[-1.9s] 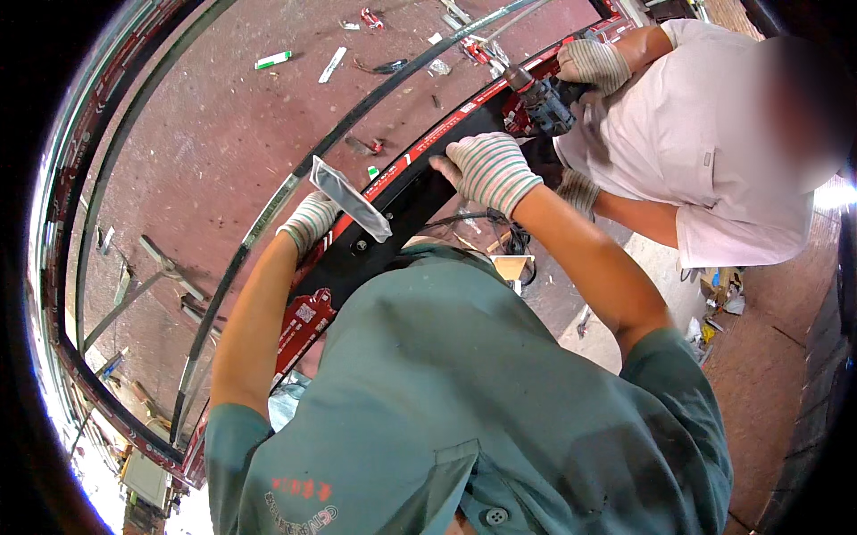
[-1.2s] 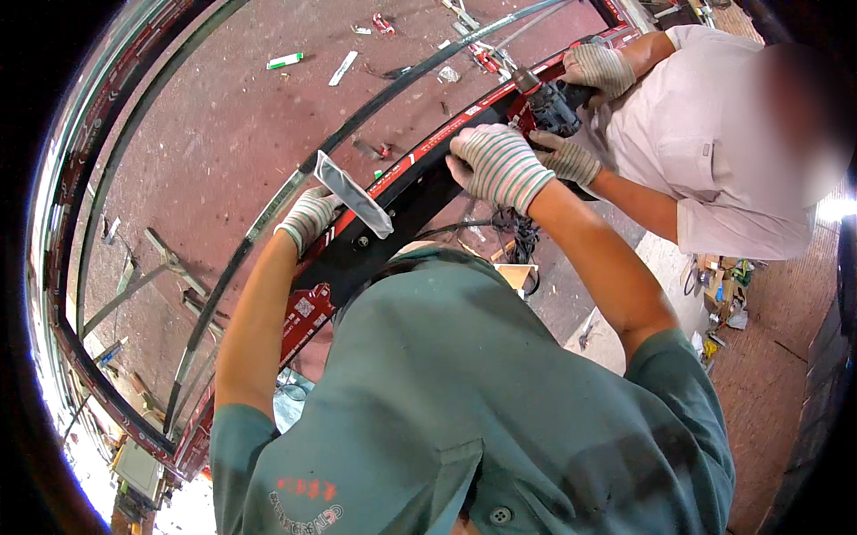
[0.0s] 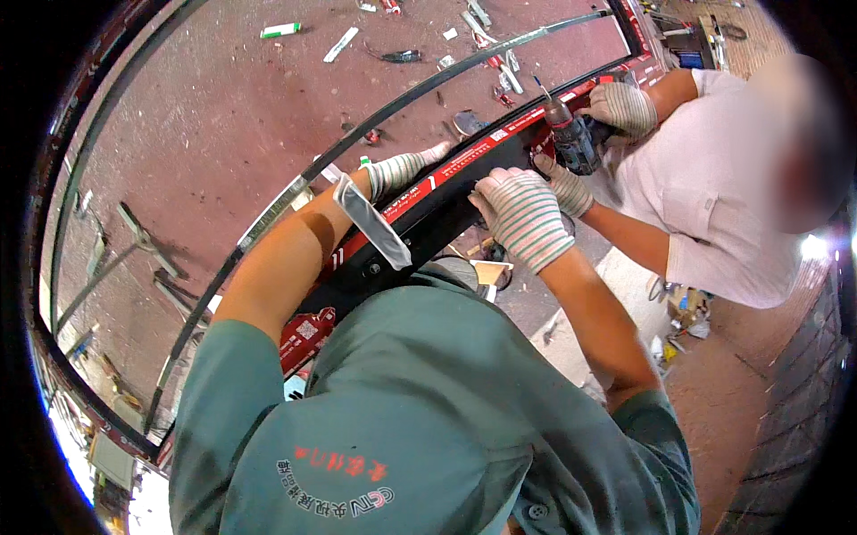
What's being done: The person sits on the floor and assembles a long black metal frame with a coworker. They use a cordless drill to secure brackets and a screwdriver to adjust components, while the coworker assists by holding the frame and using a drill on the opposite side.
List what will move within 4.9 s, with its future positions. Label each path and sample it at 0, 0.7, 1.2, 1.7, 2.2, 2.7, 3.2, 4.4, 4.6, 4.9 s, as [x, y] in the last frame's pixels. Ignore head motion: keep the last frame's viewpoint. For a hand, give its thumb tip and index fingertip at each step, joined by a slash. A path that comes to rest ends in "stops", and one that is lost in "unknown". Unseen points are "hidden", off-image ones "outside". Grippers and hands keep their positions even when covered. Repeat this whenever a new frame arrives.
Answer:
left hand: [448, 150]/[451, 182] [451, 174]/[452, 179] [455, 165]/[453, 184] [454, 166]/[454, 181] [454, 169]/[449, 183] [455, 167]/[450, 186] [456, 169]/[450, 184] [418, 158]/[411, 160] [372, 157]/[370, 165] [298, 182]/[307, 186]
right hand: [475, 201]/[487, 195] [479, 198]/[492, 198] [470, 194]/[489, 195] [473, 190]/[493, 197] [474, 187]/[496, 199] [473, 195]/[492, 197] [484, 193]/[486, 190] [473, 194]/[477, 183] [466, 188]/[479, 183] [462, 183]/[479, 182]

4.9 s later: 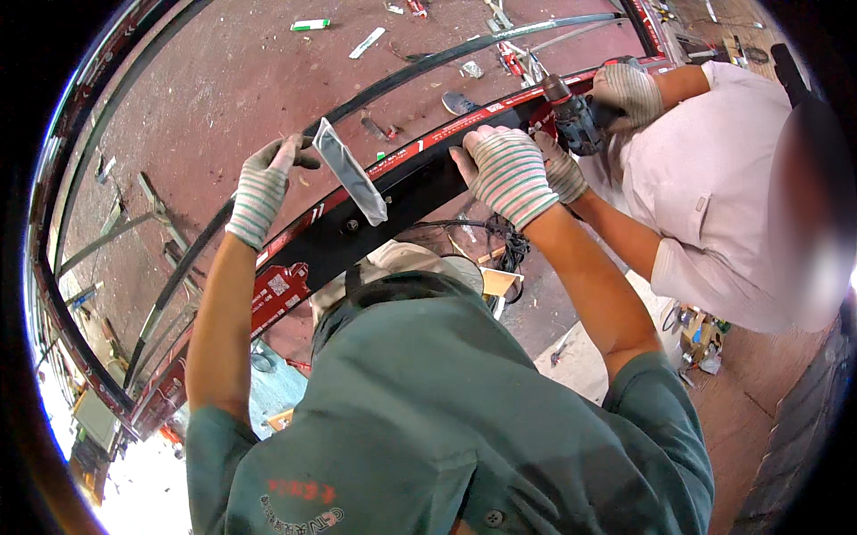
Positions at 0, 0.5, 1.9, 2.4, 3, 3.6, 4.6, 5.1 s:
left hand: [295, 136]/[305, 144] [342, 291]/[357, 285] [413, 163]/[406, 140] [437, 167]/[415, 129] [431, 172]/[404, 128] [432, 144]/[414, 122] [437, 145]/[435, 125] [438, 148]/[436, 128]
right hand: [456, 151]/[475, 153] [453, 143]/[482, 150] [479, 107]/[474, 83] [497, 107]/[487, 86] [521, 132]/[510, 61] [508, 84]/[497, 57] [485, 105]/[487, 104] [488, 111]/[488, 108]

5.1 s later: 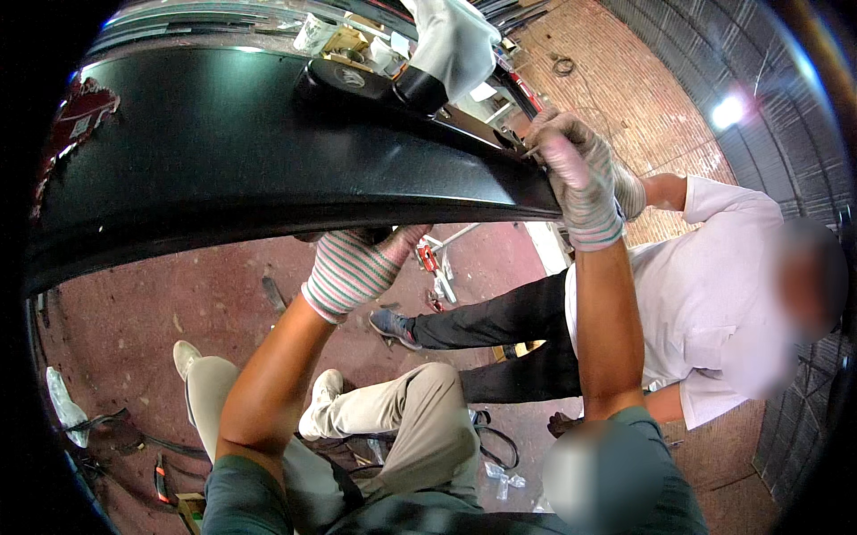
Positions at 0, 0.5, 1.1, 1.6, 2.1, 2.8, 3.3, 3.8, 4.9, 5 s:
right hand: [542, 139]/[535, 142] [540, 141]/[530, 142] [536, 137]/[533, 148] [539, 136]/[528, 137] [545, 137]/[542, 144] [527, 147]/[524, 144] [537, 146]/[532, 146] [528, 153]/[528, 152] [537, 143]/[532, 143] [537, 139]/[531, 141]

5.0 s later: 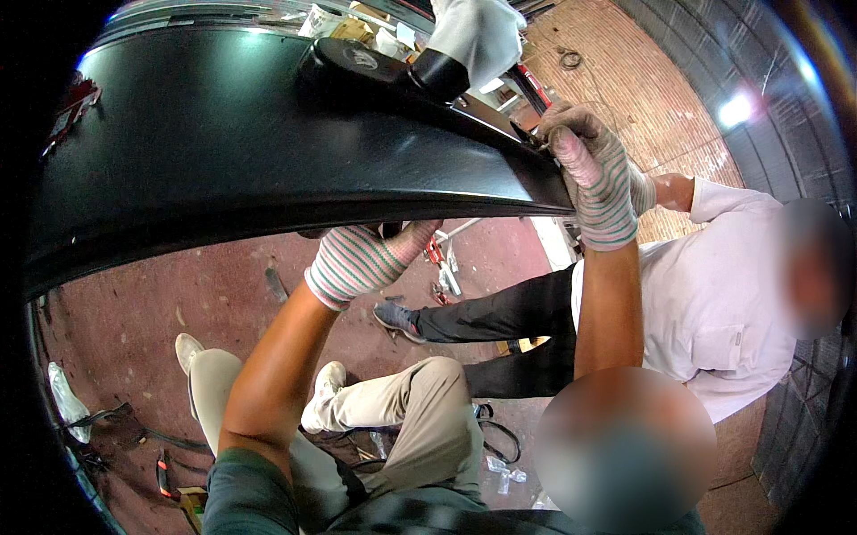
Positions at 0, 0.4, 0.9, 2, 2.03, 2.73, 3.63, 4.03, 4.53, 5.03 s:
long silver screw: [542, 147] [545, 142] hidden [534, 140] [536, 141] [549, 164] [558, 177] [561, 163] [552, 156] [563, 148]
left hand: [437, 228]/[432, 205] [444, 225]/[439, 195] [450, 217]/[449, 193] [445, 223]/[443, 197] [446, 223]/[444, 197] [460, 239]/[456, 216] [462, 250]/[458, 214] [460, 240]/[459, 213] [444, 241]/[440, 211] [421, 227]/[417, 204]
right hand: [552, 130]/[545, 133] [566, 128]/[553, 123] [575, 104]/[550, 105] [567, 122]/[549, 114] [566, 124]/[551, 119] [573, 148]/[564, 142] [587, 156]/[567, 147] [590, 142]/[576, 146] [558, 144]/[544, 136] [554, 131]/[541, 131]

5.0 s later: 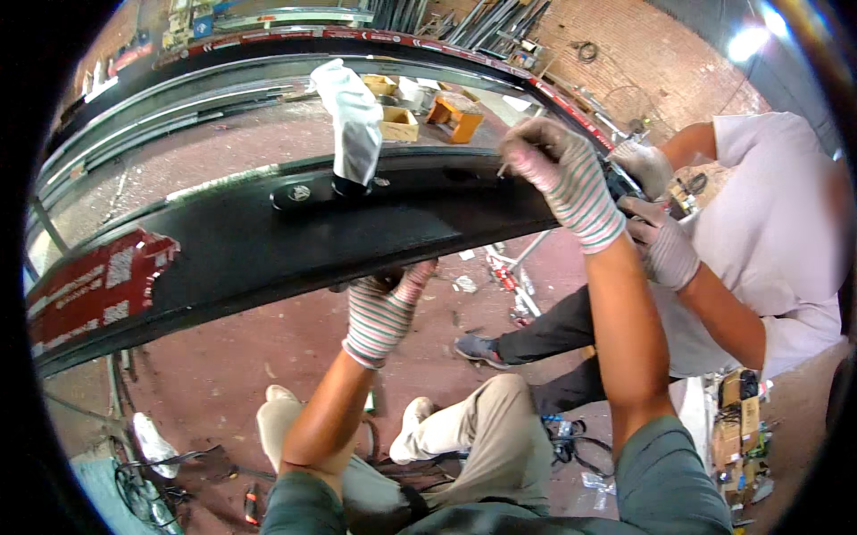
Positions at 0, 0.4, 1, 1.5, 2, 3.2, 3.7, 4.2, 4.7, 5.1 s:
cordless drill: [621, 181] [621, 181] [621, 181] [603, 183] [603, 182] [662, 44] [572, 18] outside outside outside
left hand: [429, 265]/[423, 247] [403, 310]/[396, 286] [335, 419]/[357, 416] [291, 375]/[316, 357] [353, 284]/[338, 264] [405, 272]/[404, 261] [415, 267]/[416, 262] [410, 268]/[410, 252] stops
right hand: [500, 155]/[501, 156] [495, 159]/[491, 142] [644, 175]/[636, 161] [630, 204]/[611, 151] [618, 213]/[603, 155] [647, 84]/[631, 84] [588, 106]/[578, 86] [564, 47]/[494, 5] [559, 50]/[477, 2] [569, 46]/[512, 25]

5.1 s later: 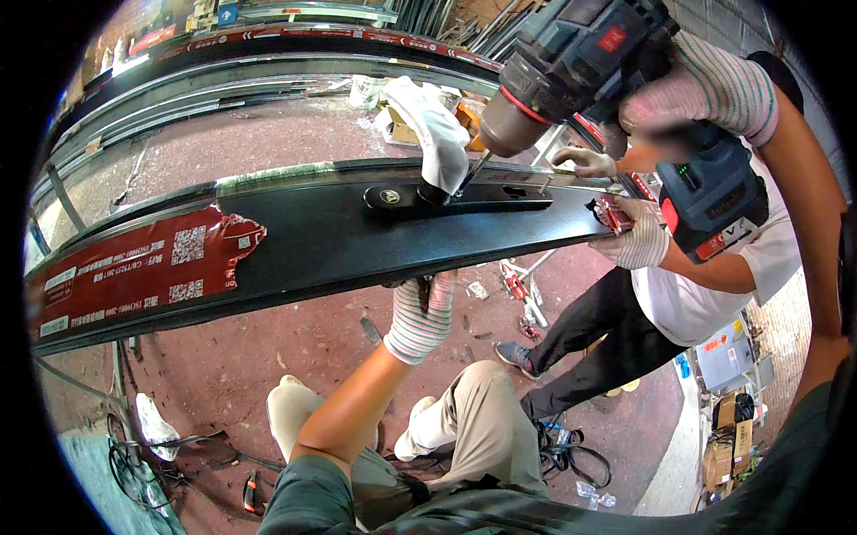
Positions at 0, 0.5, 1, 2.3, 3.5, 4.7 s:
cordless drill: [599, 60] [709, 89] [678, 365] hidden hidden [475, 398]
left hand: [446, 272]/[447, 256] [449, 266]/[448, 273] [439, 265]/[436, 273] [436, 267]/[430, 268] [459, 260]/[444, 257] [475, 210]/[463, 218]
right hand: [629, 110]/[580, 75] [698, 143]/[681, 118] [669, 392]/[667, 346] [513, 362]/[506, 347] [511, 178]/[497, 153] [473, 410]/[486, 405]

